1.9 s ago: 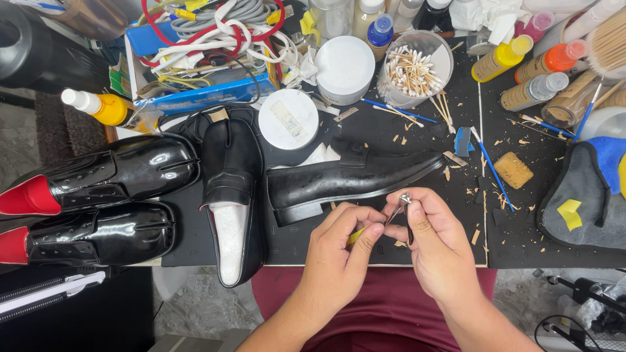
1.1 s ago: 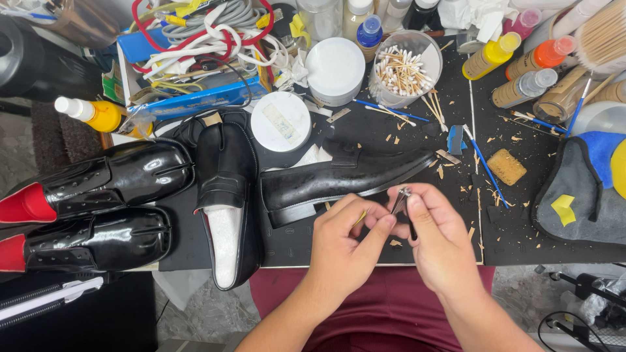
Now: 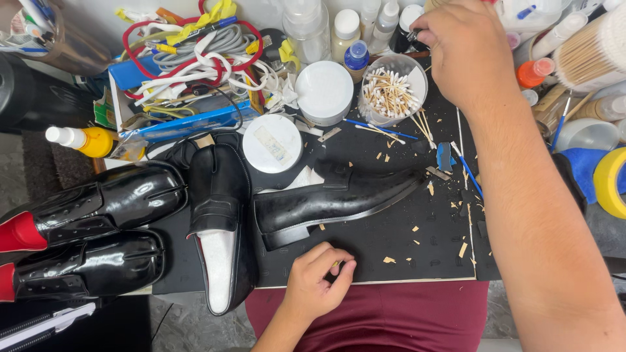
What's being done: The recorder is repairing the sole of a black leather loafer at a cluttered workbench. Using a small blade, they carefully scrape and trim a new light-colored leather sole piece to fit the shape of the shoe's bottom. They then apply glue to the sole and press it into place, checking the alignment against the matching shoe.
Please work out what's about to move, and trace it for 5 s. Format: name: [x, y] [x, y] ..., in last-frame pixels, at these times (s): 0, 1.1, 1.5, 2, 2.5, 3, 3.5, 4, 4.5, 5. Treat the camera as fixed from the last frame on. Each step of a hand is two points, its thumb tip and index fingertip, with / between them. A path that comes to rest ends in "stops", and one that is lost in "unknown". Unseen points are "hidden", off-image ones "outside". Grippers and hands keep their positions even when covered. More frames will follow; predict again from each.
metal nail clippers: [415, 35] [447, 65] [456, 75] [460, 120] [431, 103] stops
small blade with yellow tape: [337, 264] [341, 257] [338, 257] [331, 255] [363, 259] [388, 236] [377, 216] [370, 182] [366, 176] [363, 178]
left hand: [352, 264]/[350, 260] [354, 260]/[351, 254] [351, 258]/[349, 254] [335, 260]/[350, 253] [365, 264]/[373, 245] [328, 242]/[307, 206] [331, 245]/[315, 178] [329, 209]/[318, 169] [322, 230]/[325, 170] [335, 231]/[335, 168]
right hand: [430, 33]/[423, 27] [459, 59]/[455, 49] [452, 84]/[461, 67] [441, 112]/[454, 108] [376, 281]/[375, 256] [393, 248]/[394, 232] [381, 226]/[380, 212] [374, 191]/[374, 175] [375, 187]/[372, 177] [372, 188]/[368, 179]

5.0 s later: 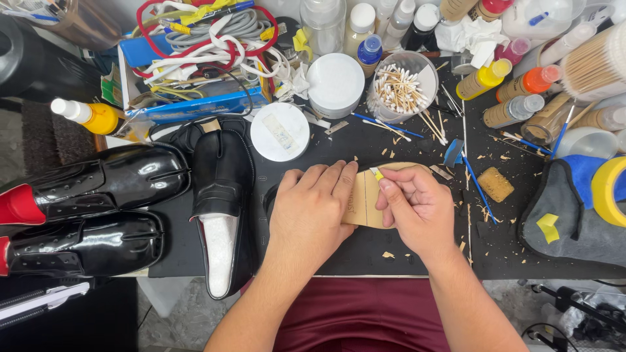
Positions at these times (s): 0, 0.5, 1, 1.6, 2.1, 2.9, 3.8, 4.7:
small blade with yellow tape: [377, 174] [377, 176] [375, 176] [375, 178] [374, 180] [374, 182] [374, 185] [374, 192]
right hand: [385, 184]/[382, 175] [384, 185]/[378, 180] [381, 187]/[378, 186] [378, 190]/[381, 196] [379, 192]/[382, 199] [377, 194]/[382, 201] [377, 197]/[385, 206] [379, 205]/[383, 211]

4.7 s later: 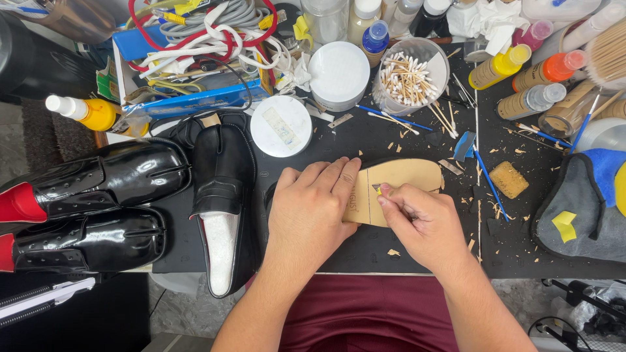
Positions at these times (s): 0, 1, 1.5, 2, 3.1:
small blade with yellow tape: [379, 189] [379, 170] [379, 171] stops
right hand: [384, 201]/[389, 209] [386, 180]/[384, 178] [386, 180]/[384, 178] [386, 181]/[384, 178] [385, 188]/[389, 195]

